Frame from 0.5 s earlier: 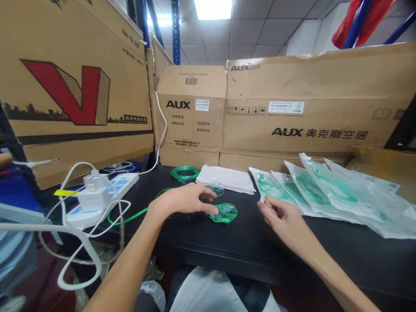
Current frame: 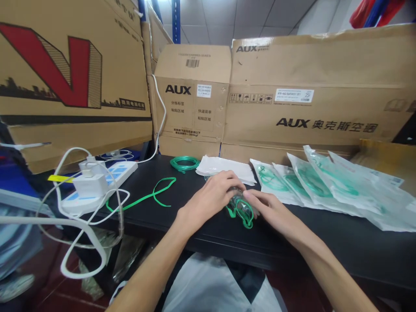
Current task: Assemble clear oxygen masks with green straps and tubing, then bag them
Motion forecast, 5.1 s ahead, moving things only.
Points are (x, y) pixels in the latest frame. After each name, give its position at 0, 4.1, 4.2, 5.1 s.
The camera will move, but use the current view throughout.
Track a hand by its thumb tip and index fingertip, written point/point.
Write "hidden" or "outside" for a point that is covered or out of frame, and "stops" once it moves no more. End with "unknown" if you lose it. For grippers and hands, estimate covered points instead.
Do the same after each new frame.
clear oxygen mask: (239, 205) (356, 194) (332, 212) (284, 187)
green elastic strap: (243, 217) (301, 208) (281, 222) (170, 177)
left hand: (237, 191)/(245, 193) (288, 225)/(273, 187) (304, 247)/(284, 189) (165, 173)/(165, 176)
right hand: (244, 195)/(237, 201) (359, 179)/(330, 169) (339, 193)/(315, 180) (295, 185)/(293, 166)

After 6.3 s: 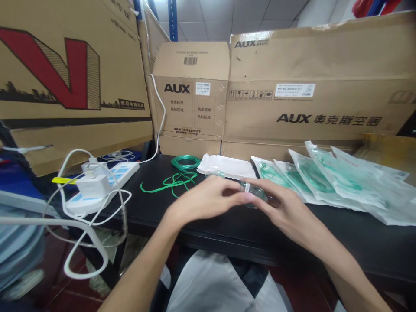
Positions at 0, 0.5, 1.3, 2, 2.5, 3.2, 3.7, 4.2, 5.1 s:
clear oxygen mask: (254, 193) (253, 184) (254, 191) (256, 189) (257, 196) (259, 195) (258, 198) (249, 203) (248, 204)
metal nose clip: (247, 188) (250, 182) (252, 186) (254, 181) (252, 187) (245, 192) (241, 194) (219, 199) (183, 208)
left hand: (252, 195)/(248, 203) (251, 176)/(257, 188) (256, 185)/(254, 181) (257, 187)/(258, 188) (261, 199)/(262, 183) (252, 200)/(256, 186) (245, 200)/(249, 192) (201, 205)/(203, 203) (188, 202)/(187, 205)
right hand: (249, 196)/(242, 181) (258, 184)/(251, 174) (256, 186)/(249, 172) (258, 186)/(252, 174) (255, 187)/(247, 181) (258, 201)/(252, 186) (254, 200)/(251, 190) (251, 204)/(248, 195) (249, 206)/(245, 196)

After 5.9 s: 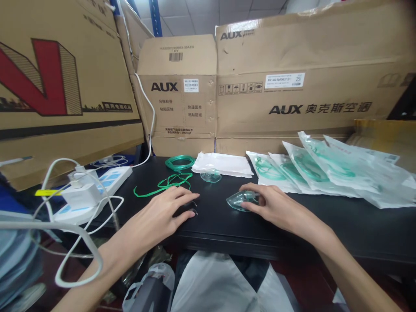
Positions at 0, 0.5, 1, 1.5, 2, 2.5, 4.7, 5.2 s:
clear oxygen mask: (242, 200) (242, 201) (242, 201) (241, 193) (212, 171) (212, 174) (204, 171) (204, 171)
green elastic strap: (176, 180) (176, 180) (184, 185) (165, 192) (154, 187) stops
green elastic strap: (151, 192) (151, 192) (135, 192) (111, 207) (134, 203) stops
left hand: (194, 210)/(200, 195) (191, 204)/(194, 206) (188, 192)/(187, 187) (169, 181)/(169, 180) (203, 175)/(204, 173) (204, 174)/(205, 171) (281, 220)/(288, 223) (276, 222)/(286, 224)
right hand: (245, 203)/(240, 192) (244, 203)/(239, 192) (244, 204)/(239, 191) (241, 194)/(239, 186) (219, 171)/(217, 166) (220, 173)/(214, 170) unknown

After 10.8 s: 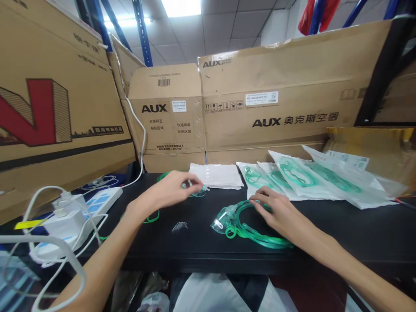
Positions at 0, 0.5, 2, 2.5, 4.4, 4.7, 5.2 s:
metal nose clip: (179, 226) (181, 226) (173, 218) stops
clear oxygen mask with green strap: (225, 220) (225, 220) (229, 213) (229, 216) (217, 224) (213, 224) (206, 224)
coiled green tubing: (263, 224) (264, 226) (261, 232) (262, 233) (276, 210) (255, 199) (239, 175)
left hand: (201, 186)/(202, 188) (182, 221)/(183, 225) (237, 210)/(237, 212) (237, 213)/(236, 220) (233, 211)/(234, 213) (230, 203)/(227, 193) (227, 193)/(228, 188)
right hand: (255, 202)/(248, 204) (254, 205)/(248, 205) (242, 208)/(237, 208) (242, 209)/(240, 217) (297, 198)/(291, 193) (264, 189)/(263, 193) (255, 166)/(251, 148)

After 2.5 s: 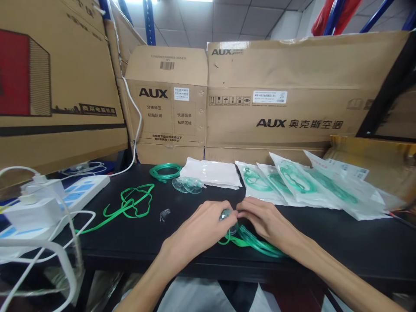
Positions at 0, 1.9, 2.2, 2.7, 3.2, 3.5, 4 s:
clear oxygen mask with green strap: (227, 218) (214, 226) (209, 226) (202, 225) stops
coiled green tubing: (260, 238) (278, 215) (257, 201) (243, 174) (229, 175) (230, 174) (233, 177)
left hand: (236, 215)/(233, 222) (233, 213)/(233, 214) (230, 204)/(226, 193) (229, 193)/(228, 187) (217, 180)/(217, 189) (226, 192)/(227, 191) (228, 194)/(229, 194)
right hand: (241, 212)/(238, 220) (304, 205)/(296, 199) (269, 192)/(267, 196) (265, 166)/(261, 146) (239, 186)/(238, 194) (237, 196)/(233, 192) (234, 197)/(232, 194)

